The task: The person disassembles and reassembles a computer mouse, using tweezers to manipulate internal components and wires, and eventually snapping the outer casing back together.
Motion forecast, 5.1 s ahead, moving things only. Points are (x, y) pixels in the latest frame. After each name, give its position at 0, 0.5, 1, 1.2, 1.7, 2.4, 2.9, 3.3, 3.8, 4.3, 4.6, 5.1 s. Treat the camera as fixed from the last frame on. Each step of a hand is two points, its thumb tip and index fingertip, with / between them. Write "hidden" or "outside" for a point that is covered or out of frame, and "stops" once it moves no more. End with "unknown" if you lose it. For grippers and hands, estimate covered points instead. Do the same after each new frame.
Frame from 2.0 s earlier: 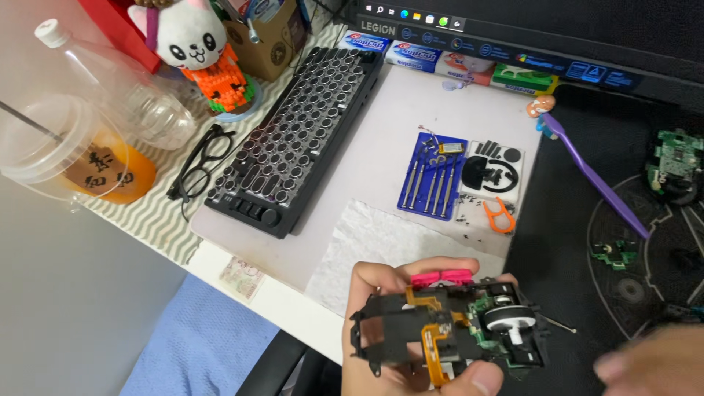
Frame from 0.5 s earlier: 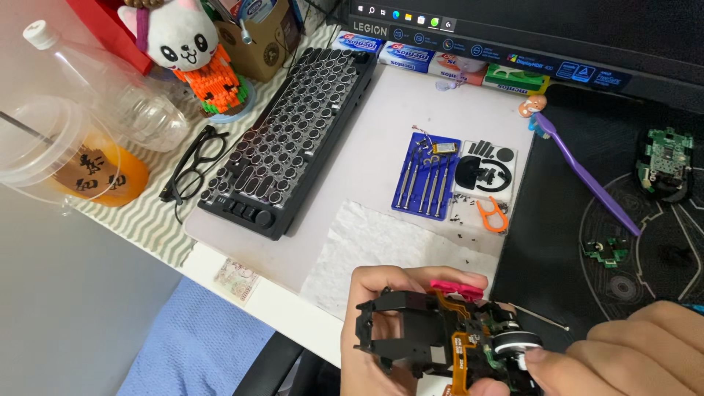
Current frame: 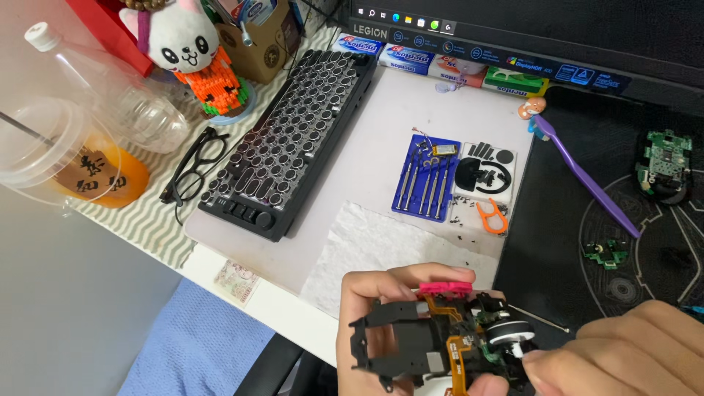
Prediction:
black mouse chassis with scroll wheel: (442, 339) (443, 339) (451, 332) (457, 315) (470, 295) hidden hidden (428, 298) stops
metal tweezers: hidden hidden (604, 388) (628, 379) hidden hidden hidden hidden hidden hidden hidden hidden
tiny wire spring: hidden (526, 352) (527, 342) (537, 339) (566, 342) (550, 358) (529, 357) (531, 365) (526, 356) (520, 361) (515, 364) (514, 363)
left hand: (494, 380)/(411, 298) (487, 374)/(410, 302) (502, 371)/(418, 295) (505, 349)/(441, 276) (494, 330)/(450, 247) (558, 365)/(530, 324) (559, 377)/(535, 348) (551, 365)/(544, 353) (540, 352)/(530, 345) (527, 357)/(521, 359) outside/(504, 361) (488, 369)/(506, 364)
right hand: (495, 364)/(521, 359) (534, 384)/(587, 394) (554, 351)/(572, 383) (561, 334)/(590, 371) (607, 334)/(592, 343) outside (557, 364)/(541, 352) (547, 367)/(528, 349) (539, 350)/(534, 341) (532, 359)/(525, 349) stops

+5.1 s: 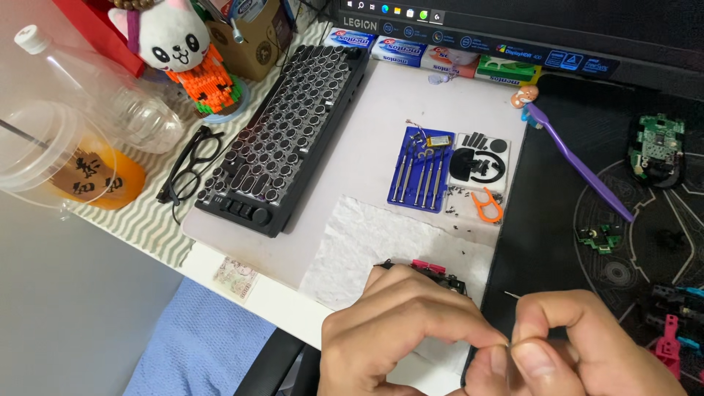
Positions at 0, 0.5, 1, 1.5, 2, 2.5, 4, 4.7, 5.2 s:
tiny wire spring: (510, 345) (511, 346) (509, 345) (509, 350) (496, 326) (509, 337) hidden outside outside
left hand: (481, 346)/(499, 343) (480, 353)/(501, 345) (500, 335)/(504, 349) (509, 336)/(509, 343) (490, 312)/(488, 326) (513, 334)/(513, 315) (429, 314)/(428, 310) outside outside
right hand: (528, 344)/(520, 338) (527, 346)/(519, 340) (523, 351)/(523, 338) (526, 354)/(518, 344) (532, 331)/(499, 321) (526, 329)/(505, 335) (558, 322)/(527, 315) outside outside

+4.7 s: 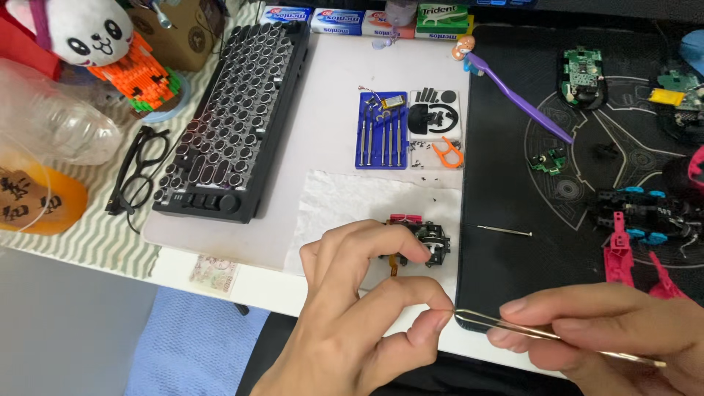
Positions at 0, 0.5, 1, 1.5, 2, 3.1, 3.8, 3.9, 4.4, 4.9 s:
black mouse chassis with scroll wheel: (407, 242) (407, 242) (407, 242) (408, 243) (419, 246) (452, 292) (455, 289) (455, 288) (460, 289) (462, 286)
metal tweezers: (559, 338) (555, 347) (537, 304) (518, 250) (559, 223) (593, 262) (608, 272) (609, 270) (615, 269) (616, 274)
left hand: (442, 311)/(439, 307) (432, 315)/(430, 318) (440, 314)/(427, 245) (424, 265)/(431, 200) (457, 251)/(472, 214) (502, 305)/(517, 244) (532, 283)/(532, 227) (538, 282)/(533, 227) (542, 274)/(537, 225) (544, 261)/(536, 213)
right hand: (545, 354)/(539, 322) (559, 380)/(532, 328) (533, 300)/(549, 306) (525, 247)/(522, 254) (559, 212)/(562, 224) (596, 256)/(606, 255) (616, 255)/(619, 261) (619, 252)/(625, 256) (636, 265)/(642, 255) outside/(658, 258)

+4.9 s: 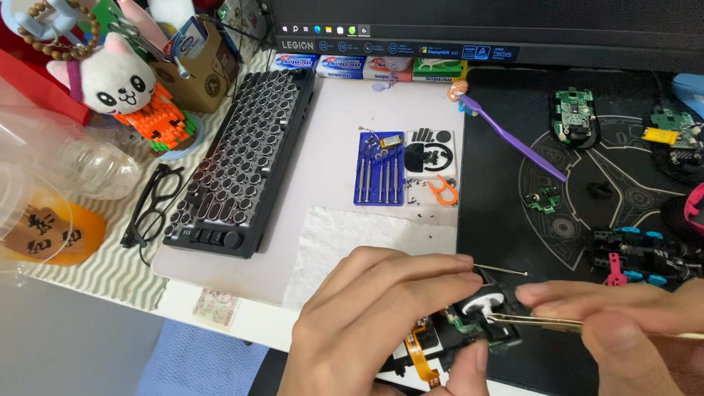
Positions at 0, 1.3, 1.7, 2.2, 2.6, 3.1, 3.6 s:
black mouse chassis with scroll wheel: (444, 333) (444, 320) (438, 322) (431, 332) (429, 335) (424, 332) (418, 337)
metal tweezers: (590, 328) (575, 341) (581, 332) (582, 315) (575, 305) (571, 298) (585, 340)
left hand: (483, 330)/(483, 280) (471, 308)/(468, 309) (457, 314)/(458, 314) (458, 326)/(454, 320) (466, 333)/(455, 320) (469, 336)/(451, 317) (464, 352)/(447, 312)
right hand: (702, 348)/(627, 314) (592, 329)/(551, 333) (573, 337)/(582, 315) (555, 317)/(572, 266) (545, 321)/(553, 296) (564, 302)/(572, 281) (577, 347)/(598, 318)

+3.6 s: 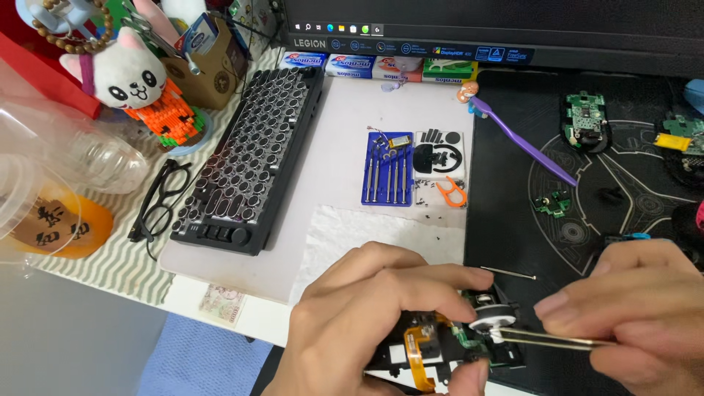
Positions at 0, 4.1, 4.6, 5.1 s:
black mouse chassis with scroll wheel: (442, 338) (434, 293) (424, 296) (422, 299)
metal tweezers: (600, 345) (526, 358) (513, 349) (509, 345)
left hand: (488, 354)/(467, 313) (478, 292)/(435, 273) (463, 288)/(420, 278) (459, 288)/(419, 284)
right hand: (591, 352)/(614, 324) (601, 387)/(541, 332) (597, 381)/(530, 328) (591, 362)/(529, 313)

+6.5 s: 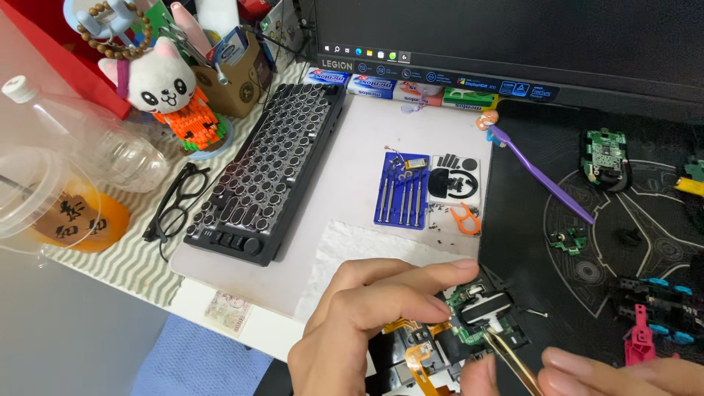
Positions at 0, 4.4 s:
black mouse chassis with scroll wheel: (444, 335) (453, 354)
metal tweezers: (525, 378) (567, 385)
left hand: (480, 326)/(441, 323) (514, 380)/(461, 324)
right hand: outside/(545, 363) outside/(572, 365)

